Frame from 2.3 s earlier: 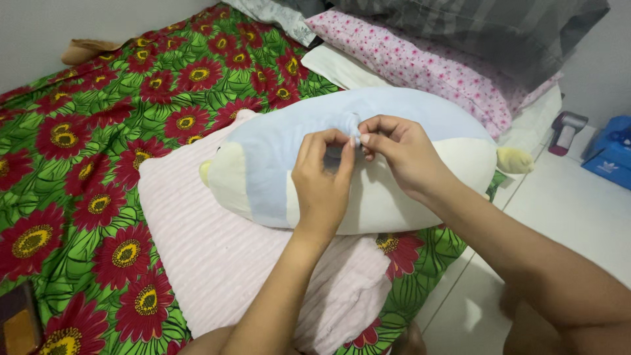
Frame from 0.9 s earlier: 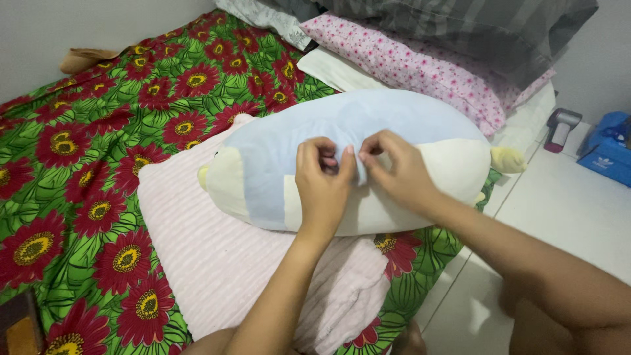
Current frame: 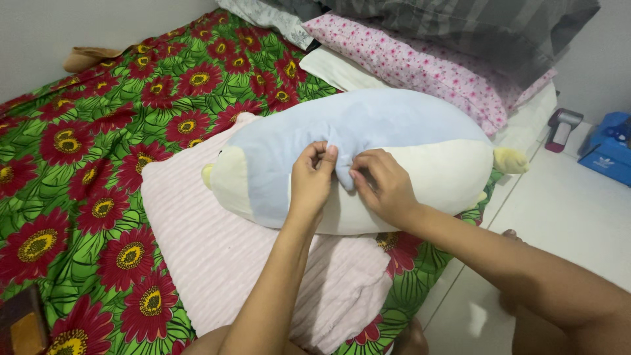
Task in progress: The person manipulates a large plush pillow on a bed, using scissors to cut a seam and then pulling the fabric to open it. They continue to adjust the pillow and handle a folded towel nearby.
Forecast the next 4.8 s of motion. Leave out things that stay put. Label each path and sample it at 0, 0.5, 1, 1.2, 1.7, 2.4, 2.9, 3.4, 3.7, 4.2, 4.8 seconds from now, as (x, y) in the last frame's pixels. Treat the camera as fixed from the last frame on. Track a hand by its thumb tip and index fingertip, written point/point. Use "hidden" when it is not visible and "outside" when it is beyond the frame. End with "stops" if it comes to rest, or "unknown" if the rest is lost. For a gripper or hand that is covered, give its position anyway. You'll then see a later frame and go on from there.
blue and white penguin plush pillow: (355, 163) (354, 161) (355, 161) (354, 161) (354, 161) (353, 161) (352, 159) (341, 163) (338, 169) (350, 165) (360, 145)
left hand: (334, 147)/(337, 149) (333, 147)/(337, 145) (334, 146)/(335, 143) (334, 146)/(336, 144) (335, 147)/(336, 143) (340, 148)/(329, 140) (355, 154)/(347, 140) (356, 146)/(349, 147) (368, 131)/(363, 130) (353, 92)/(348, 93) (347, 73)/(343, 78)
right hand: (355, 173)/(357, 165) (355, 170)/(358, 162) (353, 165)/(357, 159) (352, 162)/(358, 154) (351, 154)/(352, 148) (356, 139)/(352, 143) (357, 141)/(354, 142) (377, 157)/(372, 154) (405, 145)/(399, 142) (403, 111)/(398, 107) (374, 70)/(366, 70)

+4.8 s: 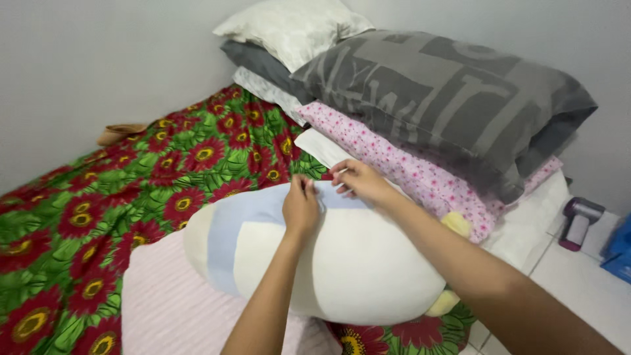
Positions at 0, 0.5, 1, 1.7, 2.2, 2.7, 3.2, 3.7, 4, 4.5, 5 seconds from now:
blue and white penguin plush pillow: (323, 250) (310, 238) (322, 240) (324, 249) (314, 252) (300, 257) (297, 258) (297, 258) (298, 263) (296, 268) (294, 269)
blue-handled scissors: outside outside outside outside outside (357, 159) (339, 207) (353, 243) (355, 268) (350, 276) (349, 273)
left hand: (311, 180)/(309, 183) (307, 187)/(310, 185) (318, 199)/(318, 201) (312, 214)/(311, 215) (296, 214)/(298, 213) (283, 209)/(286, 213) (287, 220)/(288, 224) (292, 226)/(294, 229) (299, 242)/(301, 249) (307, 257)/(310, 265) (309, 256)/(313, 266)
right hand: (339, 176)/(333, 174) (422, 186)/(415, 180) outside (612, 256)/(620, 246) (622, 186)/outside (374, 163)/(366, 160) (343, 230)/(353, 205) (365, 264)/(353, 242) (373, 289)/(358, 266) (371, 296)/(355, 274) (370, 291)/(354, 271)

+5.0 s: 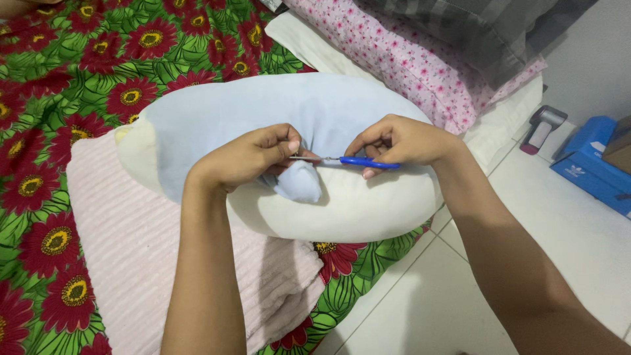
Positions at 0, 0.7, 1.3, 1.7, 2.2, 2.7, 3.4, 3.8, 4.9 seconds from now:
blue and white penguin plush pillow: (284, 157) (285, 146) (288, 145) (289, 145) (288, 145) (289, 145) (288, 145) (289, 146) (305, 140)
blue-handled scissors: (347, 160) (331, 131) (328, 132) (325, 131) (327, 133) (328, 132) (329, 133) (343, 124) (518, 131)
left hand: (301, 142)/(305, 154) (300, 113)/(291, 105) (303, 117)/(300, 111) (305, 119)/(302, 110) (303, 118)/(298, 109) (303, 113)/(297, 108) (301, 114)/(298, 110) (302, 114)/(300, 110) (306, 104)/(303, 100)
right hand: (366, 180)/(347, 162) (339, 154)/(338, 133) (329, 156)/(337, 134) (324, 154)/(335, 134) (327, 157)/(336, 139) (329, 156)/(335, 139) (330, 157)/(335, 141) (335, 138)/(339, 132) (516, 141)/(532, 139)

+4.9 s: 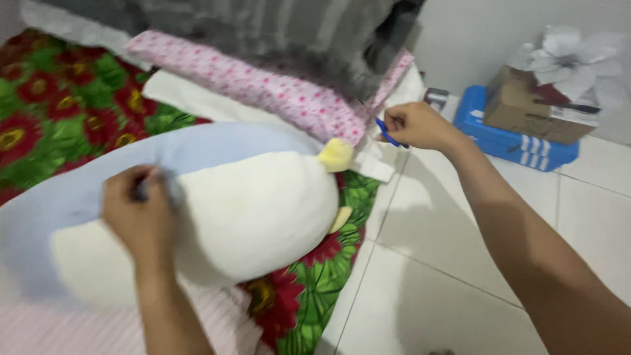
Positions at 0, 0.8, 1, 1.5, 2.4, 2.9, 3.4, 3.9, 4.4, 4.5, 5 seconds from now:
blue and white penguin plush pillow: (168, 212) (201, 199) (197, 199) (178, 208) (154, 228) (150, 235) (147, 237) (150, 233) stops
blue-handled scissors: (384, 128) (466, 133) (464, 135) (458, 138) (426, 153) (426, 153) (426, 153) (426, 153) hidden hidden hidden
left hand: (153, 175)/(149, 171) (132, 193)/(130, 192) (128, 190)/(126, 194) (143, 192)/(141, 190) (139, 201)/(134, 199) (137, 205)/(134, 203) (134, 204)/(132, 200) (145, 210)/(133, 193) (135, 200)/(131, 201) (136, 198)/(134, 201) (135, 196)/(136, 198)
right hand: (386, 136)/(398, 131) (461, 139)/(464, 134) (461, 141)/(466, 138) (442, 97)/(440, 92) (181, 184)/(176, 174) (138, 173)/(137, 168) (153, 169)/(157, 166) (189, 161)/(192, 158) (164, 194)/(160, 186) (159, 199)/(156, 194) (153, 201)/(149, 195)

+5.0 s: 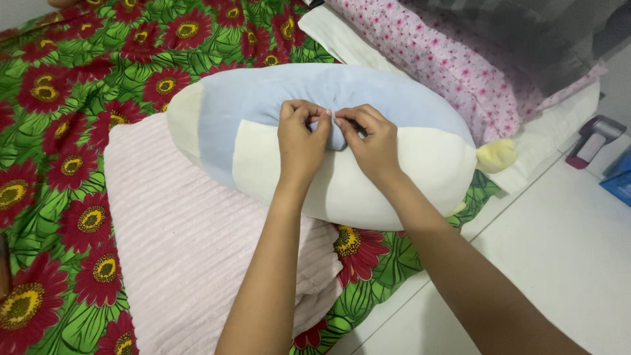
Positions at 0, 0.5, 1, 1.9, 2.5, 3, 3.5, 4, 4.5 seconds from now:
left hand: (328, 111)/(324, 114) (326, 111)/(323, 113) (336, 115)/(315, 111) (329, 113)/(320, 118) (320, 121)/(318, 112) (313, 119)/(311, 106) (316, 108)/(308, 101) (320, 109)/(316, 126) (315, 111)/(311, 115)
right hand: (339, 122)/(339, 115) (345, 119)/(345, 114) (362, 108)/(361, 104) (360, 110)/(358, 106) stops

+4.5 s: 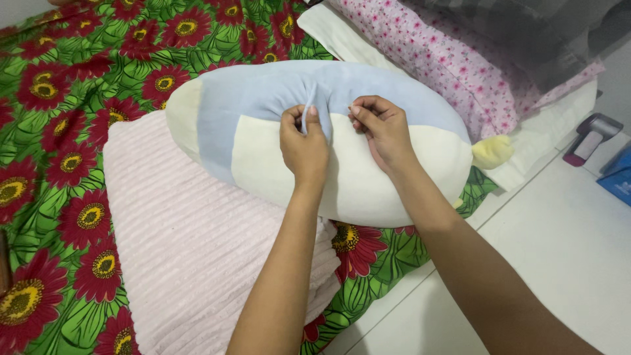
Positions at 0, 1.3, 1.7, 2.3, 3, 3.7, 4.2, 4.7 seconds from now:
blue and white penguin plush pillow: (322, 143) (321, 143) (321, 140) (328, 133) (471, 102) (463, 103) (449, 103) (343, 129)
left hand: (313, 108)/(309, 112) (307, 102)/(315, 110) (341, 115)/(324, 107) (342, 116)/(329, 110) (516, 108)/(504, 106) (503, 107)/(491, 105) (493, 107)/(481, 105) (390, 121)/(381, 117)
right hand: (356, 110)/(354, 105) (355, 111)/(353, 107) (362, 110)/(361, 105) (534, 87)/(530, 84) outside outside outside (496, 106)/(495, 100)

